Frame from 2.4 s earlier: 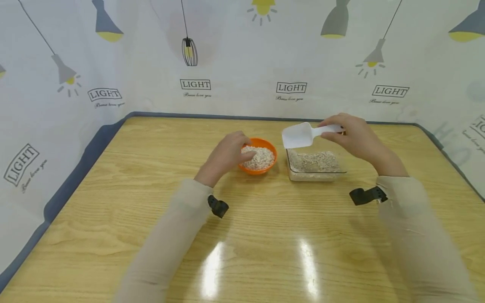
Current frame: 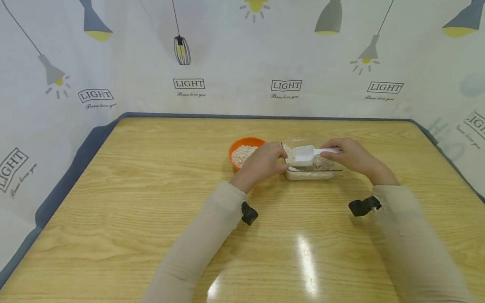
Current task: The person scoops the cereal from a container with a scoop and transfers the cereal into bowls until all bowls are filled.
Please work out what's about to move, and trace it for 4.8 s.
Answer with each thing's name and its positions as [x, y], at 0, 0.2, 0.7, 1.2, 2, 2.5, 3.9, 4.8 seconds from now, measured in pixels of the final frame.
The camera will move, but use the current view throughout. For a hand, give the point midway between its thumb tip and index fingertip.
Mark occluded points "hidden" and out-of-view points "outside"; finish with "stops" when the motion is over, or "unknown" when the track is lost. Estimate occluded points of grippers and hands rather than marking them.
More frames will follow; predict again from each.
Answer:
white plastic scoop: [308, 154] [307, 154] [312, 152] [307, 153] [311, 152] [319, 148] [307, 134] [279, 137]
left hand: [287, 163] [287, 163] [287, 163] [287, 163] [287, 163] [287, 162] [248, 146] [233, 153]
right hand: [316, 152] [316, 153] [318, 151] [315, 150] [319, 149] [327, 147] [318, 135] [290, 136]

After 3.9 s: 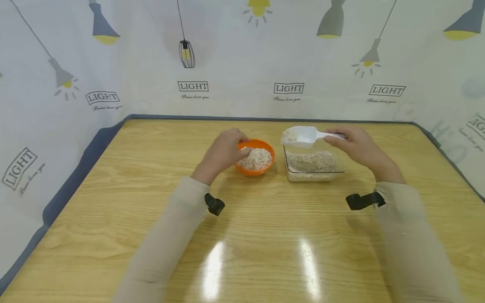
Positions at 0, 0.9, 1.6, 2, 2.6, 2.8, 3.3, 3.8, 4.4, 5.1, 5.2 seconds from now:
white plastic scoop: [309, 136] [281, 138] [271, 138] [270, 138] [273, 139] [273, 139] [273, 140] [275, 139] [290, 133] [320, 138] [324, 140]
left hand: [250, 147] [236, 154] [235, 157] [236, 156] [236, 157] [236, 156] [236, 156] [236, 156] [237, 157] [264, 151] [268, 151]
right hand: [320, 136] [293, 138] [281, 138] [280, 138] [282, 138] [283, 137] [283, 138] [287, 138] [301, 132] [329, 135] [332, 137]

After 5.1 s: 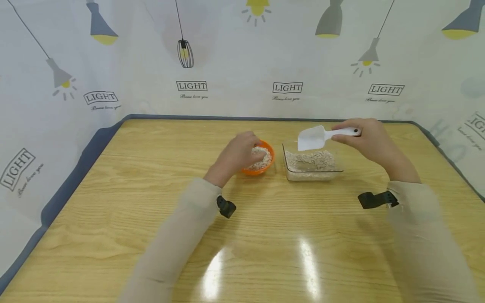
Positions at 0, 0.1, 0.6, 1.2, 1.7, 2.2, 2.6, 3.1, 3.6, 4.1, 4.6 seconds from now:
white plastic scoop: [319, 137] [323, 140] [334, 147] [338, 145] [335, 145] [331, 150] [319, 152] [308, 154] [309, 154] [309, 152] [315, 149]
left hand: [263, 150] [267, 151] [287, 158] [288, 166] stops
right hand: [328, 135] [331, 136] [340, 141] [341, 139] [335, 139] [333, 143] [325, 148] [316, 153] [316, 153] [317, 151] [324, 149]

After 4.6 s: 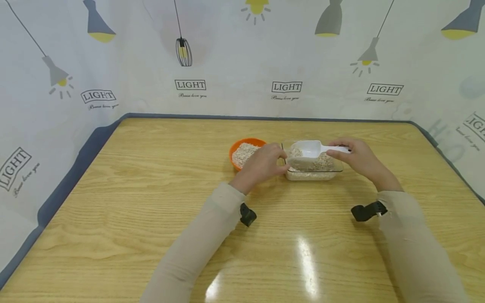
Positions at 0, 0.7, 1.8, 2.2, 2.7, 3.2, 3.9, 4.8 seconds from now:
white plastic scoop: [314, 149] [325, 142] [292, 136] [279, 141] [269, 142] [264, 142] [266, 144] [271, 141]
left hand: [287, 163] [271, 148] [233, 146] [234, 151] [234, 155] stops
right hand: [323, 149] [335, 144] [303, 137] [290, 140] [278, 141] [273, 140] [277, 142] [283, 139]

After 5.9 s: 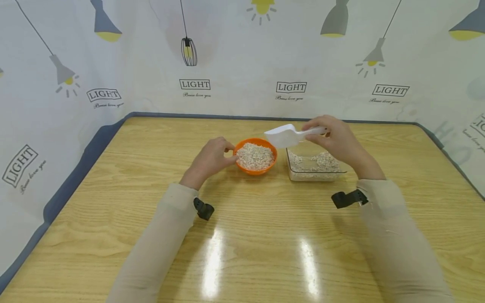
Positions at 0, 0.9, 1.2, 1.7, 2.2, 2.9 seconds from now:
white plastic scoop: [289, 136] [321, 138] [327, 142] [328, 153] [326, 158] [325, 161]
right hand: [302, 135] [329, 136] [336, 139] [337, 148] [336, 153] [336, 156]

